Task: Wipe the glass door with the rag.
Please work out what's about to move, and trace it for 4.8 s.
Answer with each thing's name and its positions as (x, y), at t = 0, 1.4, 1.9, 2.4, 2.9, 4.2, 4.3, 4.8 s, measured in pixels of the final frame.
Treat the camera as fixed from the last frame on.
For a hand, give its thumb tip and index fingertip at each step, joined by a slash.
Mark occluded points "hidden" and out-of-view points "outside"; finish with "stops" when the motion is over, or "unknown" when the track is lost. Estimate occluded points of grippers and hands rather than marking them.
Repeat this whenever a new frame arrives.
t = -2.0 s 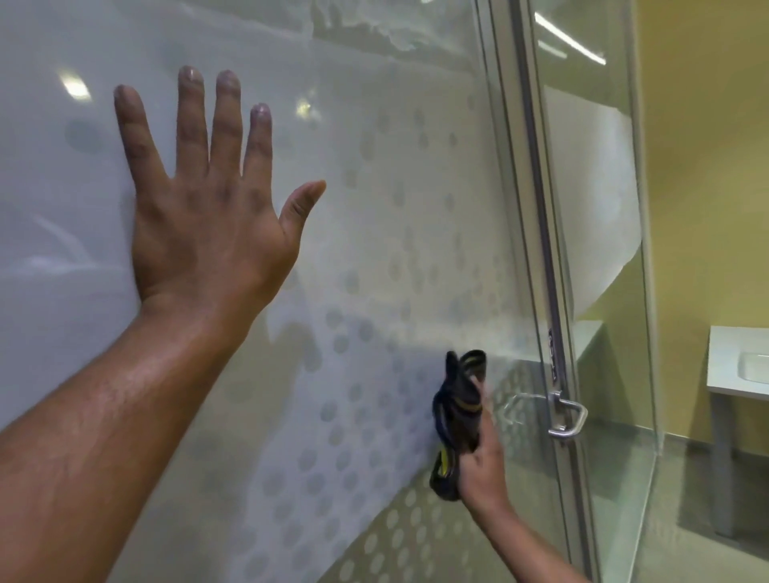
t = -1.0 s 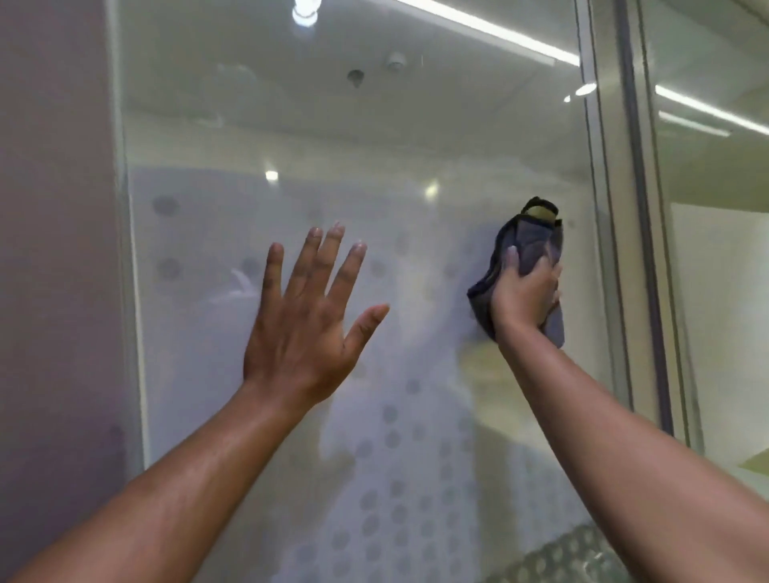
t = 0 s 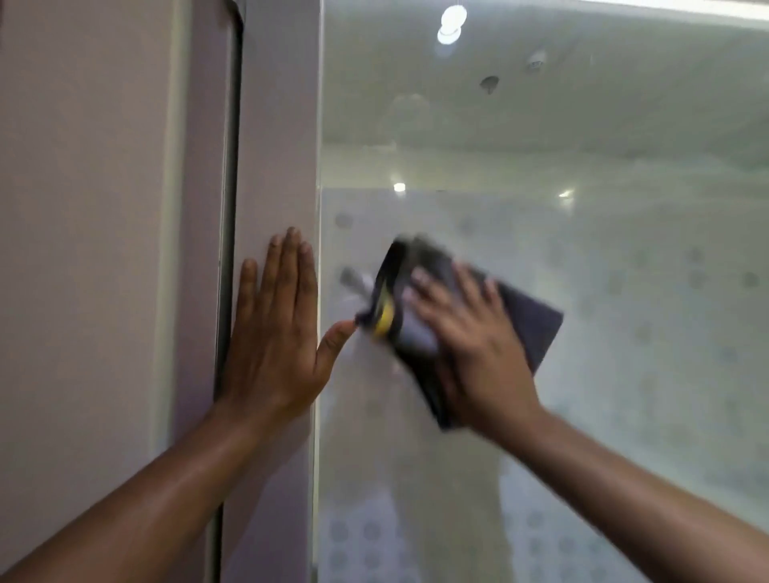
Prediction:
gray and yellow rag: (457, 331) (383, 483) (399, 432) (376, 551) outside (380, 240) (440, 213) outside
left hand: (350, 312)/(300, 245) (323, 313)/(300, 245) (332, 339)/(298, 272) (347, 358)/(334, 287) (348, 356)/(329, 287) (339, 366)/(286, 293) (338, 330)/(279, 252) (335, 365)/(297, 301)
right hand: (434, 340)/(419, 284) (358, 494)/(351, 440) (378, 447)/(380, 384) (360, 579)/(380, 488) outside (358, 241)/(350, 203) (430, 218)/(425, 160) outside

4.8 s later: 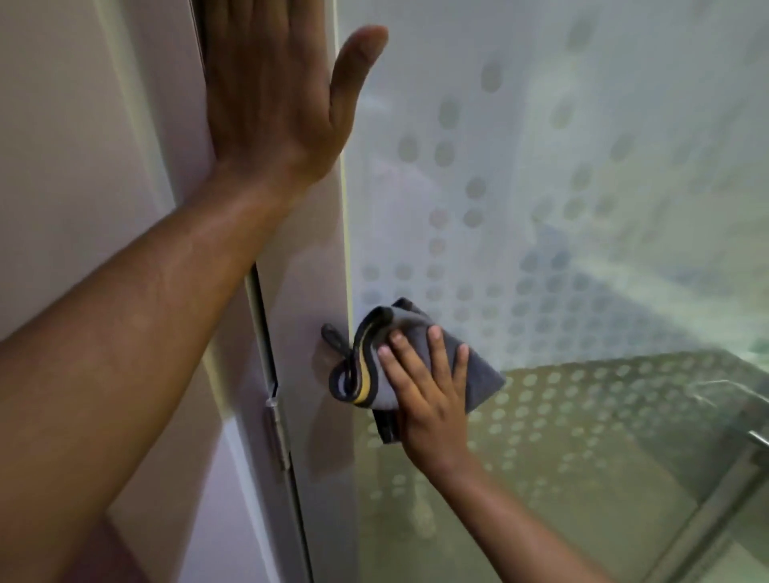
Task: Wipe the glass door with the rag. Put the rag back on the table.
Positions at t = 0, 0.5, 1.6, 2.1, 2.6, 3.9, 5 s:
gray and yellow rag: (411, 370) outside (435, 390) outside outside outside outside
left hand: (384, 23)/outside (384, 21)/outside (467, 237)/(443, 134) (614, 413)/(610, 404) outside outside outside
right hand: (398, 377)/(386, 337) outside (423, 395)/(410, 346) unknown

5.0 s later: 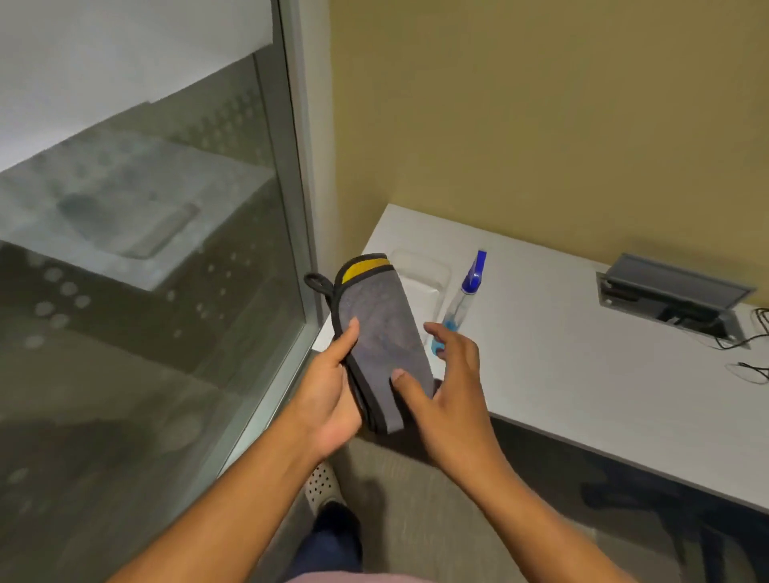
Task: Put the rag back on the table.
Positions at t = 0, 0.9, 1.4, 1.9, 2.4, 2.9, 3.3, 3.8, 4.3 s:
gray and yellow rag: (382, 343) (387, 214) (411, 251) stops
clear spray bottle with blue nozzle: (459, 307) (459, 307) (459, 307) (459, 307) (459, 307) (469, 319) (445, 252) (401, 283) (398, 297)
left hand: (362, 323)/(395, 332) (388, 231)/(382, 214) (414, 269)/(401, 270) (411, 275)/(408, 274) (381, 289)/(372, 284) (361, 306)/(357, 303) (367, 308)/(353, 299) (368, 308)/(352, 297) (373, 308)/(355, 295)
right hand: (395, 367)/(414, 326) (401, 217)/(400, 210) (415, 250)/(414, 245) (419, 260)/(410, 253) (467, 304)/(445, 288) (464, 321)/(451, 310) (446, 266)/(448, 255) (392, 292)/(403, 269) (393, 295)/(398, 291)

